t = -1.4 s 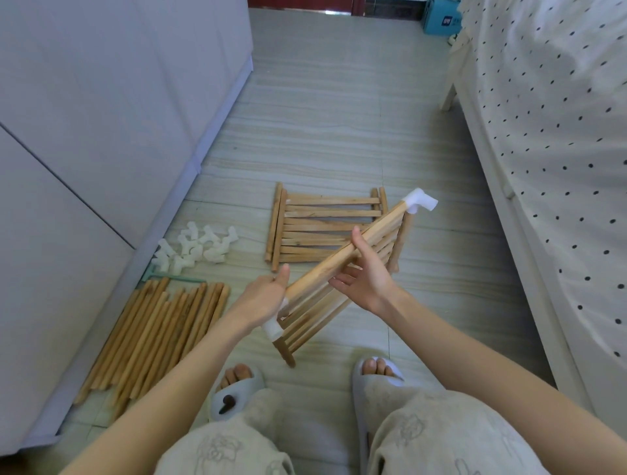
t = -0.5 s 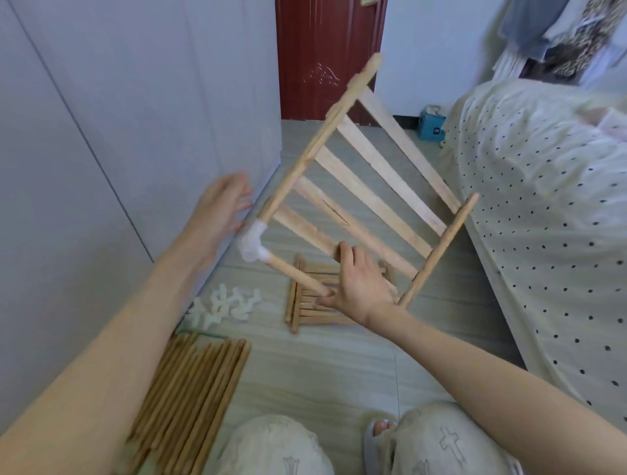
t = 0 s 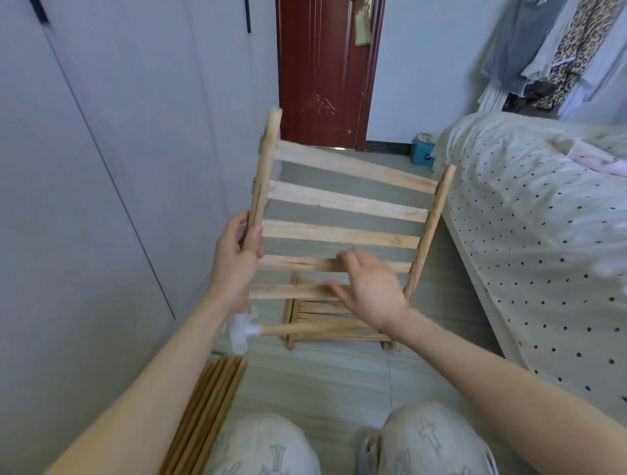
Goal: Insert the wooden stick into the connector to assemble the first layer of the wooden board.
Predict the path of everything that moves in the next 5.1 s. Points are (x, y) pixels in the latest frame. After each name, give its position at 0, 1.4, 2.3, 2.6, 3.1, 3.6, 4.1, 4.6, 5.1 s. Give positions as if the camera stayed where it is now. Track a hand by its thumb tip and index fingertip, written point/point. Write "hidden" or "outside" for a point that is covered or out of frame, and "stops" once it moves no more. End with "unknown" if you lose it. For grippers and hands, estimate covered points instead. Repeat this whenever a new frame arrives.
slatted wooden panel with end rod and connectors: (343, 237) (317, 308) (331, 325) (342, 350) (347, 354) (351, 360) (351, 357) (351, 350) (349, 349)
white plastic three-way connector: hidden (236, 324) (239, 303) (254, 323) (259, 322) (271, 321) (280, 323) (285, 316) (286, 317)
left hand: (256, 222)/(264, 211) (232, 333)/(233, 315) (225, 290)/(241, 299) (240, 307)/(257, 314) (246, 302)/(253, 314) (258, 305)/(260, 323) (268, 297)/(269, 317) (280, 288)/(280, 309) (275, 308)/(277, 312)
right hand: (327, 280)/(338, 257) (305, 291)/(316, 293) (306, 309)/(313, 310) (308, 334)/(314, 333) (313, 331)/(320, 333) (315, 337)/(323, 340) (316, 335)/(324, 338) (318, 325)/(327, 332) (318, 323)/(327, 331)

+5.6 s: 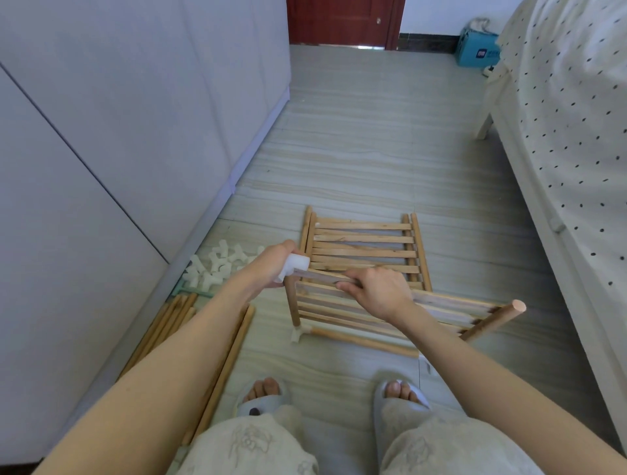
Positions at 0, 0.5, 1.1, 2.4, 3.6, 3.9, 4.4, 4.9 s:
slatted wooden panel with end rod and connectors: (377, 311) (368, 287) (361, 311) (371, 339) (372, 349) (367, 349) (370, 350) (357, 335)
white plastic three-way connector: (293, 265) (300, 234) (282, 263) hidden (282, 301) (289, 297) (285, 307) (281, 305)
round wooden stick: (225, 372) (225, 372) (239, 348) (278, 287) (419, 312) (412, 320) (415, 317) (401, 302)
left hand: (293, 244)/(307, 258) (251, 309)/(246, 304) (246, 338)/(241, 339) (305, 286)/(308, 265) (296, 300)/(293, 287) (282, 289)/(293, 286) (291, 268)/(301, 302) (290, 260)/(313, 284)
right hand: (335, 278)/(349, 287) (340, 257)/(351, 260) (330, 290)/(345, 289) (345, 282)/(334, 263) (373, 306)/(378, 295) (369, 319)/(371, 304) (361, 322)/(373, 311) (342, 302)/(357, 300)

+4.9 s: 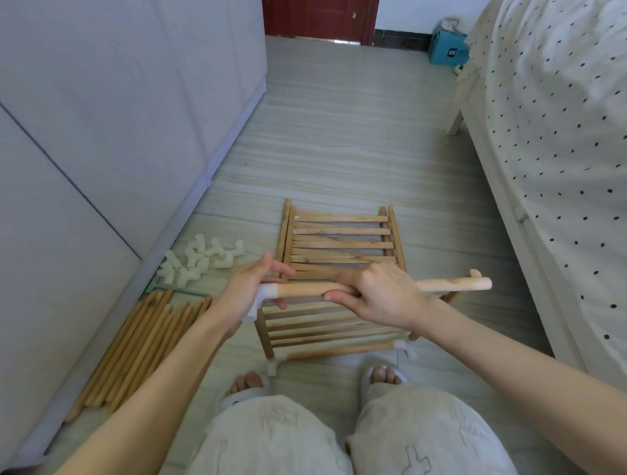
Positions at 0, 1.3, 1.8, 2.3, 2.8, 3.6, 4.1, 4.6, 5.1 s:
slatted wooden panel with end rod and connectors: (338, 321) (338, 307) (348, 316) (345, 313) (338, 258) (328, 245) (337, 252) (347, 298) (366, 319)
white plastic three-way connector: (263, 295) (272, 271) (272, 275) (272, 279) (260, 216) (263, 205) (260, 212) (252, 262) (267, 270)
round wooden stick: (380, 288) (364, 256) (372, 267) (372, 264) (365, 219) (364, 211) (363, 217) (368, 259) (391, 273)
white plastic three-way connector: hidden hidden hidden hidden hidden (230, 258) (268, 286) (356, 272) (369, 277)
left hand: (270, 250)/(294, 273) (305, 272)/(301, 266) (306, 275)/(306, 275) (288, 249)/(302, 249) (218, 291)/(212, 281) (228, 272)/(231, 262) (270, 273)/(271, 273) (353, 251)/(357, 255) (368, 252)/(377, 262)
right hand: (323, 289)/(337, 288) (374, 275)/(380, 265) (374, 284)/(377, 285) (372, 281)/(374, 276) (362, 236)/(368, 238) (357, 226)/(367, 233) (359, 234)/(367, 237) (366, 271)/(367, 269) (399, 274)/(389, 279)

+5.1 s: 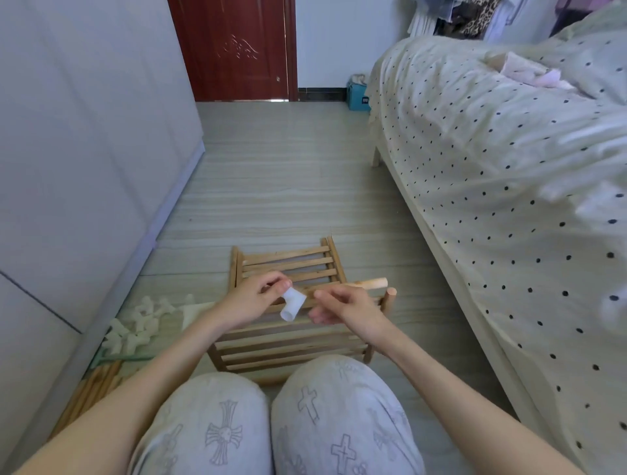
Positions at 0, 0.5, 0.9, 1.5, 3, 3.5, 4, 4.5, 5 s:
slatted wooden panel with end rod and connectors: (294, 340) (294, 340) (300, 338) (289, 338) (286, 335) (292, 321) (283, 336) (297, 345) (301, 337)
white plastic three-way connector: (194, 313) (194, 313) (194, 315) (178, 320) (166, 314) (182, 335) (192, 382) (206, 384) (219, 386)
round wooden stick: (309, 296) (309, 296) (298, 298) (289, 300) (274, 295) (216, 293) (182, 344) (215, 367) (219, 361)
white plastic three-way connector: (292, 303) (293, 300) (386, 277) (404, 296) (376, 283) (264, 242) (193, 299) (215, 328) (214, 321)
left hand: (288, 281)/(295, 287) (290, 275)/(296, 284) (296, 298)/(305, 283) (280, 299)/(285, 287) (265, 294)/(274, 282) (213, 262)/(231, 261) (194, 283)/(204, 281) (206, 309)/(216, 306) (194, 287)/(212, 305)
right hand: (314, 294)/(308, 300) (290, 314)/(295, 300) (379, 293)/(379, 286) (394, 293)/(393, 282) (358, 310)/(371, 274) (285, 240)/(282, 231) (224, 290)/(224, 281) (235, 316)/(234, 298) (236, 310)/(248, 294)

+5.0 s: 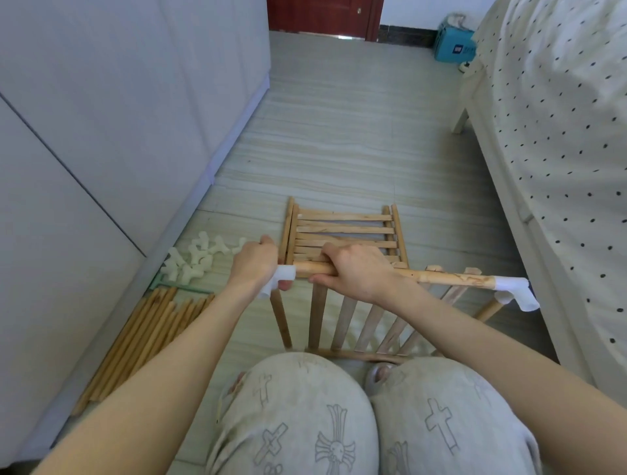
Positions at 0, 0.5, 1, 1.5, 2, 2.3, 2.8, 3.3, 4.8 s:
round wooden stick: (281, 319) (289, 322) (282, 319) (284, 322) (285, 322) (289, 328) (289, 323) (291, 325) (290, 330)
white plastic three-way connector: (278, 276) (297, 280) (278, 275) (287, 277) (279, 285) (286, 291) (288, 284) (299, 284) (295, 287)
left hand: (264, 238)/(278, 260) (274, 225)/(290, 259) (252, 228)/(266, 256) (262, 251)/(265, 253) (276, 248)/(290, 264) (295, 254)/(303, 271) (278, 254)/(283, 257) (306, 236)/(311, 278) (305, 248)/(301, 289)
right hand: (307, 272)/(320, 257) (317, 268)/(321, 264) (319, 275)/(320, 271) (321, 282)/(322, 279) (317, 285)/(333, 280) (314, 285)/(331, 277) (317, 279)/(332, 273) (317, 277)/(331, 272) (330, 293)/(334, 294)

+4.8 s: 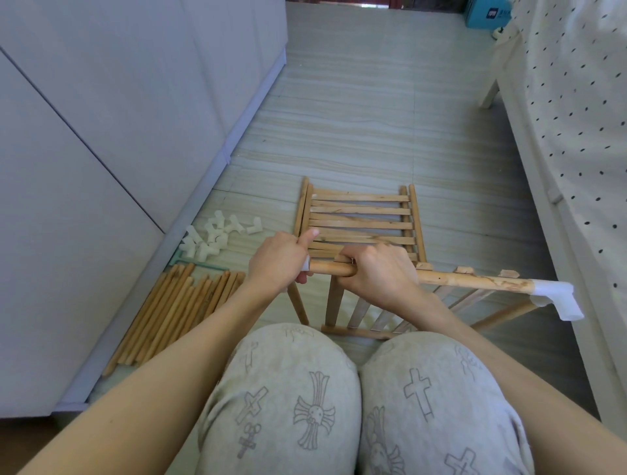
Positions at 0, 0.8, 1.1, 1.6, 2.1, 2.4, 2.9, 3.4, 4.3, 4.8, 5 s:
slatted wooden panel with end rod and connectors: (392, 306) (387, 307) (388, 311) (380, 290) (348, 244) (414, 273) (355, 293) (331, 307) (322, 326) (325, 311) (333, 311)
white plastic three-way connector: hidden hidden hidden hidden (208, 255) (296, 298) (248, 194) hidden hidden hidden hidden
round wooden stick: (298, 305) (295, 302) (295, 304) (282, 286) (221, 221) (294, 241) (266, 178) (304, 182) (367, 188) (390, 204) (380, 196)
white plastic three-way connector: (304, 263) (301, 265) (307, 267) (297, 241) (307, 146) (304, 169) (312, 148) (298, 157) (344, 168) (371, 169) (404, 179)
left hand: (314, 225)/(309, 265) (294, 221)/(313, 251) (307, 228)/(309, 261) (308, 185)/(311, 231) (325, 110)/(328, 121) (307, 149)/(278, 146) (319, 123)/(338, 150) (302, 137)/(338, 176) (337, 163)/(384, 226) (326, 155)/(349, 203) (311, 160)/(341, 211)
right hand: (337, 270)/(342, 271) (324, 277)/(341, 269) (334, 275)/(345, 276) (332, 247)/(354, 250) (334, 164)/(346, 156) (339, 167)/(354, 156) (347, 209)/(354, 195) (345, 205)/(346, 212) (357, 180)/(355, 176) (385, 175)/(374, 166) (404, 176)/(389, 167)

